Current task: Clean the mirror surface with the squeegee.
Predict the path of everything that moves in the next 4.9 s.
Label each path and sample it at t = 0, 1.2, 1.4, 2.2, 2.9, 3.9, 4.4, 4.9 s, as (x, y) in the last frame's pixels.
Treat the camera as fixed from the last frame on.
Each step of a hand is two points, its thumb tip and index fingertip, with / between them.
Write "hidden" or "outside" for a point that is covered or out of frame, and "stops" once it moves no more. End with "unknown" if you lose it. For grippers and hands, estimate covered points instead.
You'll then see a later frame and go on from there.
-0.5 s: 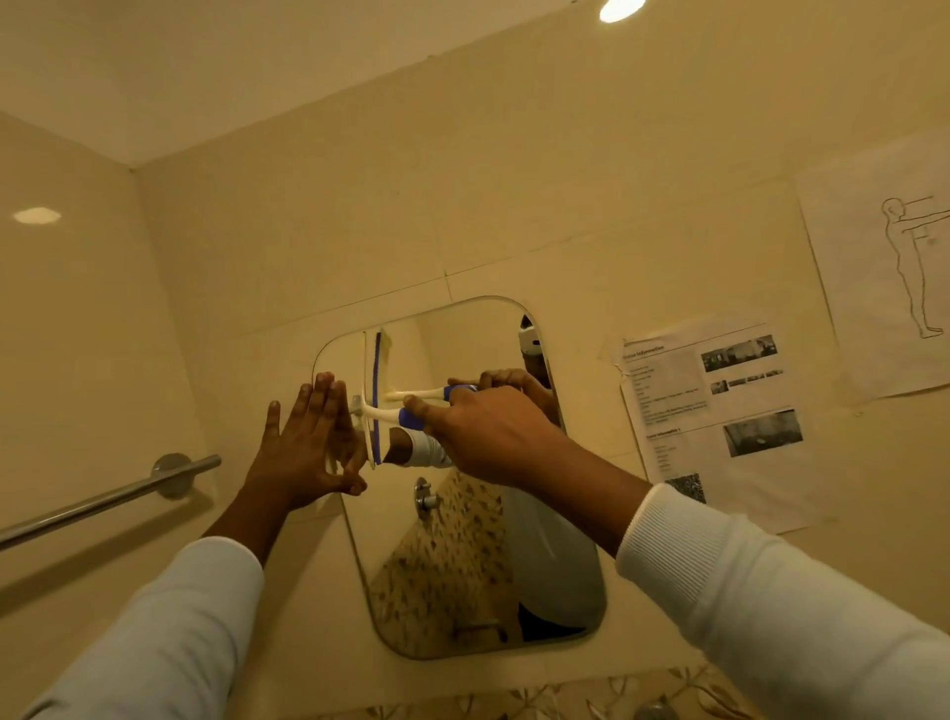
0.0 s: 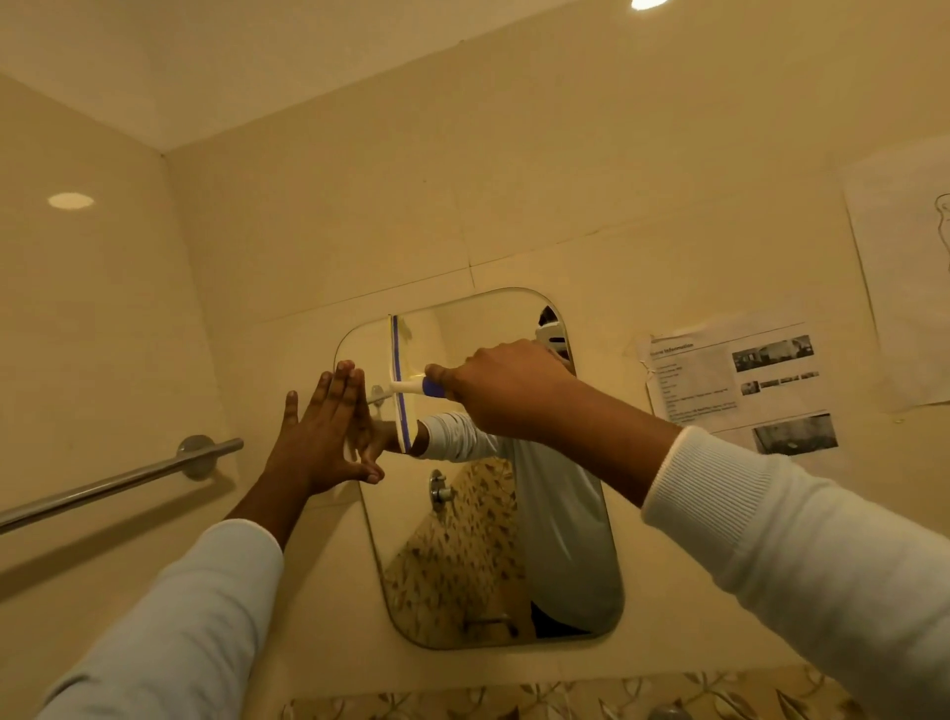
white squeegee with blue handle: (413, 386) (601, 390) (584, 420) (481, 490) (624, 486) (467, 580) (550, 570) (640, 566)
right hand: (470, 394)/(431, 362) (667, 403)/(623, 351) (673, 465)/(623, 398) (543, 509)/(499, 461) (711, 532)/(643, 451) (524, 604)/(478, 553) (618, 591)/(570, 534) (779, 656)/(684, 556)

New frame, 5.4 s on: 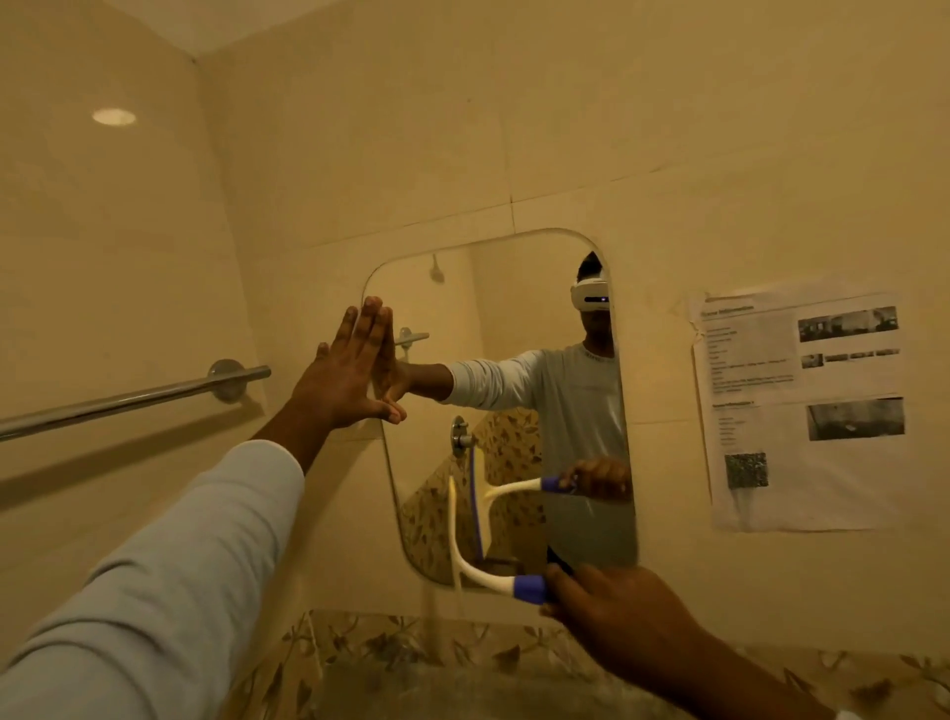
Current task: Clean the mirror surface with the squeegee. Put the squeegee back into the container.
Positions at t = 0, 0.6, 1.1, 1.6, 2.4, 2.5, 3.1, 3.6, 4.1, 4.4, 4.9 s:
white squeegee with blue handle: (491, 582) (469, 557) (549, 570) (610, 576) (690, 598) (703, 592) (588, 535) (592, 619) (558, 705) outside outside
left hand: (408, 426)/(379, 307) (409, 426)/(381, 309) (410, 427)/(381, 309) (411, 428)/(382, 310) (410, 425)/(381, 309) (409, 426)/(381, 309) (425, 400)/(382, 328) (522, 675)/(559, 690) (557, 699)/(588, 714) outside outside
right hand: (561, 656)/(559, 607) (534, 614)/(521, 558) (631, 639)/(612, 575) (715, 667)/(687, 583) (790, 669)/(799, 617) (789, 641)/(789, 631) (631, 644)/(627, 606) outside outside outside outside

